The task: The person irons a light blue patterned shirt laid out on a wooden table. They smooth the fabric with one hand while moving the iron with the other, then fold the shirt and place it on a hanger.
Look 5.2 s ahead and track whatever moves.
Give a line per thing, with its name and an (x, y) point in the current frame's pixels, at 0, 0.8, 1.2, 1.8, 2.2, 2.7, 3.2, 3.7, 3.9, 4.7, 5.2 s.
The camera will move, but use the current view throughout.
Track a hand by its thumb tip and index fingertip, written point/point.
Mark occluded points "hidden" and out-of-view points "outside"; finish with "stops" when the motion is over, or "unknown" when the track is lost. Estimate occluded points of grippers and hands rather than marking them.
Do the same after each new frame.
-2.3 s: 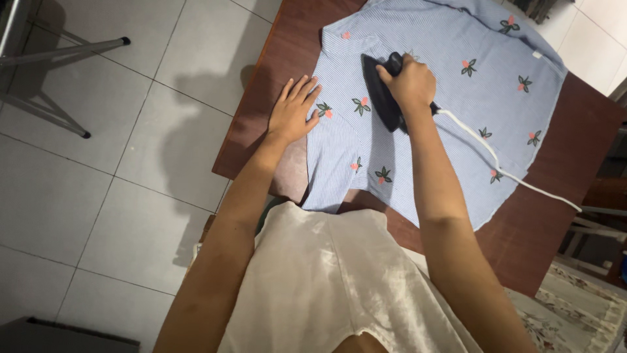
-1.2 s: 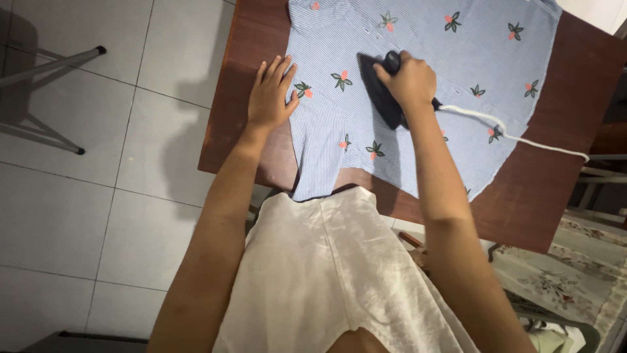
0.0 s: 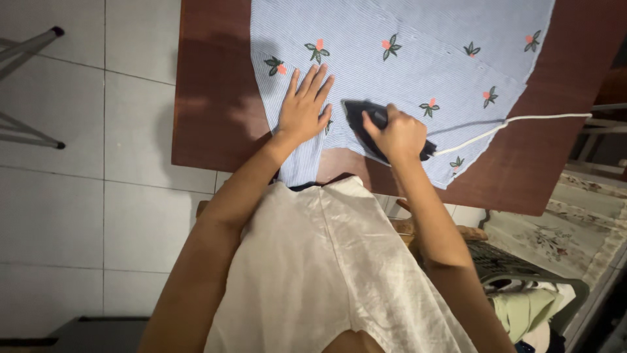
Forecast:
black clothes iron with white cord: (384, 132) (413, 144) (440, 154) (452, 152) (460, 135) (469, 115) (472, 114) (492, 106) (495, 113) (426, 107) (427, 98)
left hand: (330, 105)/(332, 75) (327, 105)/(331, 75) (327, 104)/(332, 74) (329, 100)/(332, 73) (315, 72)/(316, 40) stops
right hand: (363, 115)/(387, 120) (390, 139)/(414, 140) (416, 144)/(440, 150) (446, 129)/(466, 137) (455, 106)/(475, 117) (472, 83)/(488, 99) (466, 85)/(483, 97) (501, 73)/(513, 91) (503, 81)/(517, 94) (399, 100)/(423, 100) (405, 78)/(428, 83)

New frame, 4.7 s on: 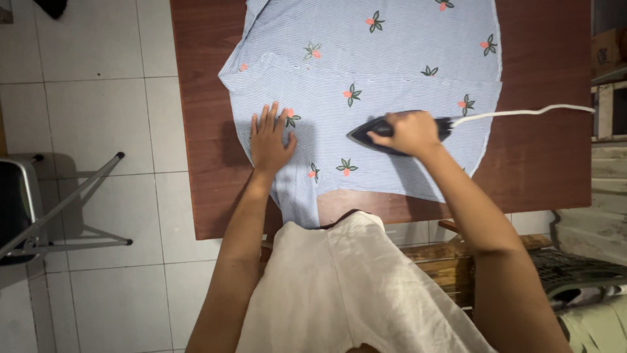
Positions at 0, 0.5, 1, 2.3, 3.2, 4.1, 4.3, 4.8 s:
black clothes iron with white cord: (397, 134) (397, 126) (408, 114) (422, 110) (489, 139) (586, 65) (585, 66) (575, 84)
left hand: (292, 134)/(285, 109) (291, 133)/(284, 108) (291, 134)/(285, 109) (292, 135)/(286, 110) (289, 134)/(284, 109) (283, 135)/(271, 107) (283, 135)/(270, 107) (282, 132)/(266, 105)
right hand: (370, 136)/(393, 129) (370, 116)/(394, 113) (388, 93)/(412, 97) (402, 84)/(421, 87) (479, 112)/(500, 108) (624, 61)/(603, 68) (624, 64)/(602, 65) (613, 86)/(586, 86)

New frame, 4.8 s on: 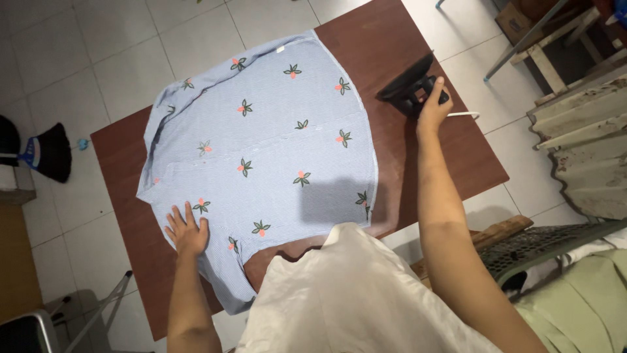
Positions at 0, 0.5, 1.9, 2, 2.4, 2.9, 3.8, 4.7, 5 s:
light blue patterned shirt: (253, 152) (253, 152) (259, 161) (258, 165) (252, 170) (260, 168) (268, 171) (257, 167) (258, 166)
left hand: (204, 217)/(185, 200) (203, 217)/(185, 199) (183, 236)/(176, 238) (184, 241)/(177, 245) (168, 237)/(147, 233) (179, 152)/(164, 142) (173, 94)/(171, 91) (226, 162)/(234, 153) (217, 163)/(222, 154)
right hand: (442, 79)/(427, 85) (427, 112)/(435, 118) (378, 189)/(385, 189) (379, 191)/(387, 192) (361, 169)/(368, 162) (310, 136)/(313, 120) (309, 135)/(313, 120) (295, 134)/(292, 114) (255, 133)/(237, 123)

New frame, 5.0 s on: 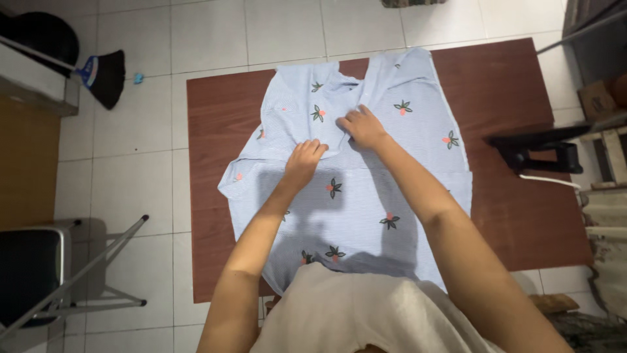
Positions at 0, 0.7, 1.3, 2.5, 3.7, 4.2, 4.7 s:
left hand: (316, 156)/(325, 149) (237, 119)/(239, 111) (243, 150)/(246, 147) (229, 138)/(228, 137) (349, 80)/(346, 77) (347, 78)/(336, 74) (353, 94)/(351, 79)
right hand: (353, 136)/(339, 120) (448, 88)/(449, 86) (439, 152)/(450, 145) (456, 167)/(451, 155) (434, 92)/(438, 85) (442, 82)/(446, 78) (434, 84)/(446, 71)

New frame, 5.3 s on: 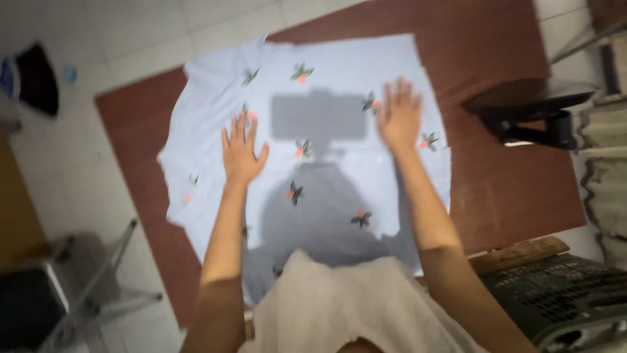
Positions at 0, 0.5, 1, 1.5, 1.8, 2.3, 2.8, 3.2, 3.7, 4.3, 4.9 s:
light blue patterned shirt: (304, 167) (304, 167) (306, 167) (311, 155) (312, 152) (306, 161) stops
left hand: (267, 145)/(253, 117) (287, 168)/(287, 153) (303, 168)/(307, 156) (315, 147)/(317, 140) (309, 147)/(311, 139) (254, 159)/(258, 145) (232, 171)/(233, 161) (213, 175)/(215, 157) (206, 183)/(212, 166) (202, 188)/(210, 171) (208, 193)/(208, 177)
right hand: (380, 104)/(387, 82) (329, 168)/(329, 145) (324, 171)/(317, 151) (322, 170)/(321, 148) (325, 169)/(322, 150) (341, 157)/(330, 149) (342, 159)/(334, 153) (390, 158)/(385, 139) (435, 142)/(429, 133) (437, 150)/(432, 138) (527, 127)/(577, 123)

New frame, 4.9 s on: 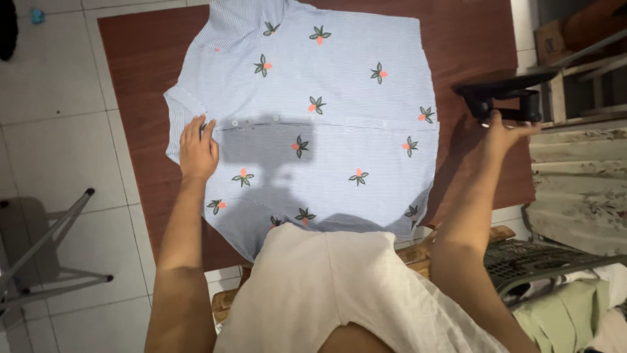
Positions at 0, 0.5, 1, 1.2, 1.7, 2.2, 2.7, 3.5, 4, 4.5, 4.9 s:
black clothes iron with white cord: (505, 96) (518, 67) (357, 48) (284, 39) (241, 88) (234, 87) (231, 74) (229, 71) (258, 91) (277, 93) (300, 81)
left hand: (210, 139)/(213, 122) (208, 142)/(207, 124) (203, 138)/(188, 121) (200, 134)/(183, 118) (190, 105)/(170, 88) stops
right hand: (501, 110)/(539, 108) (535, 69)/(561, 68) unknown

